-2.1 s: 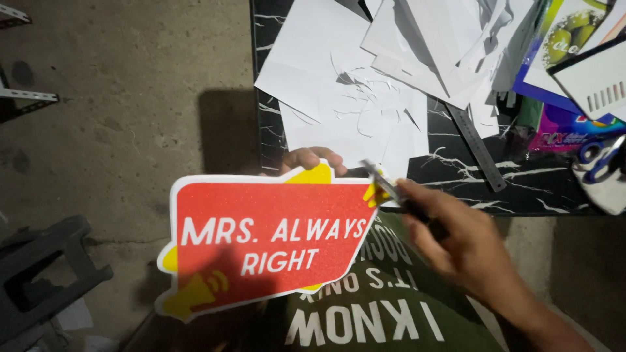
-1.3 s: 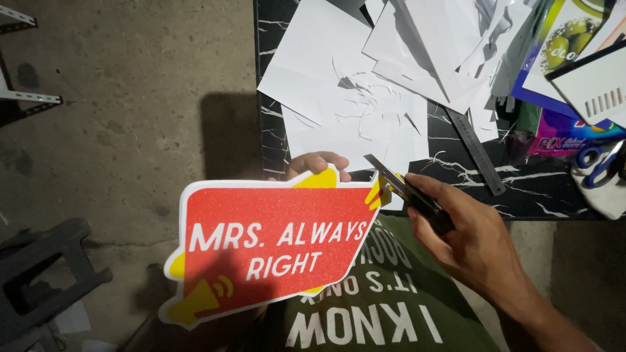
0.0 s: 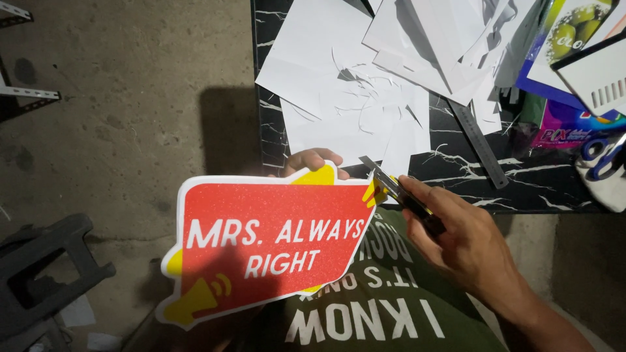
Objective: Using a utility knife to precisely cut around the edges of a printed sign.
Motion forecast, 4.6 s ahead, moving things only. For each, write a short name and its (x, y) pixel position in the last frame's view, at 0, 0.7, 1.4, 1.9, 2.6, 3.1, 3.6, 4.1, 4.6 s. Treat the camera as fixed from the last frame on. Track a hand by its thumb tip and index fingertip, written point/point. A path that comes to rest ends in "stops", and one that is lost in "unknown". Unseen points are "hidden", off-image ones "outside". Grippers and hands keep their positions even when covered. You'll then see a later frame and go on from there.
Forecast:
black and yellow utility knife: (404, 198) (401, 201) (400, 208) (403, 201) (430, 156) (413, 166) (417, 199) (398, 203) (396, 202)
right hand: (409, 220)/(406, 176) (406, 225)/(403, 183) (404, 229)/(399, 186) (409, 221)/(403, 188) (426, 170)/(445, 148) (412, 179)/(406, 163) (413, 189)/(401, 193) (387, 182)/(402, 197) (385, 183)/(400, 197)

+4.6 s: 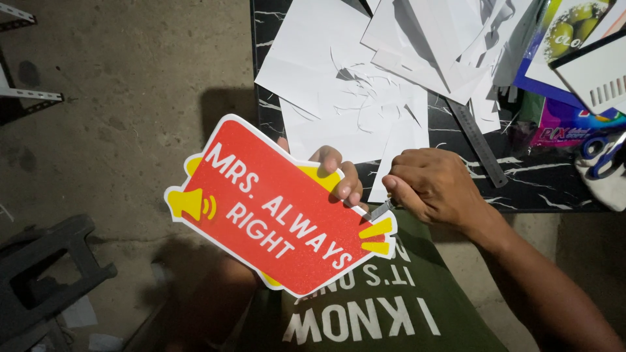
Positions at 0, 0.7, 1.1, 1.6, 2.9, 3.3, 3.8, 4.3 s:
red "Mrs. Always Right" sign: (273, 209) (271, 208) (271, 208) (272, 208) (271, 208) (269, 207) (264, 208) (259, 214)
black and yellow utility knife: (398, 198) (396, 198) (395, 203) (396, 204) (392, 206) (392, 206) (388, 210) (394, 187)
left hand: (280, 144)/(322, 181) (284, 150)/(328, 174) (279, 158)/(329, 178) (264, 178)/(326, 181) (257, 222)/(319, 181) (259, 221)/(318, 181) (245, 239)/(293, 167) (229, 226)/(274, 167)
right hand: (387, 178)/(403, 192) (386, 177)/(404, 189) (386, 182)/(403, 194) (387, 184)/(405, 197) (392, 183)/(397, 202) (394, 184)/(395, 205) (394, 189)/(394, 209) (409, 165)/(399, 189)

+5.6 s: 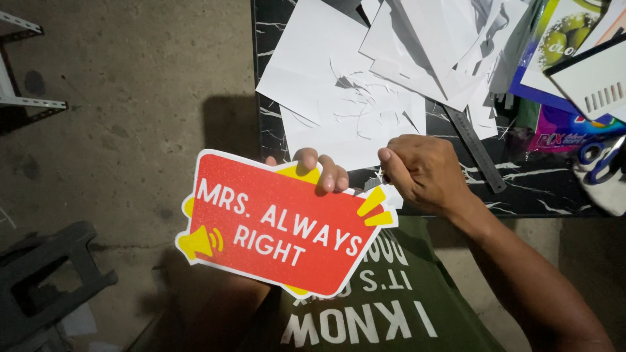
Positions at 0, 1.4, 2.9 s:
black and yellow utility knife: (389, 175) (392, 185) (399, 187)
left hand: (258, 182)/(295, 175) (246, 239)/(265, 170) (227, 247)/(266, 165)
right hand: (384, 149)/(394, 171) (391, 158)/(399, 182) (407, 161)/(398, 189)

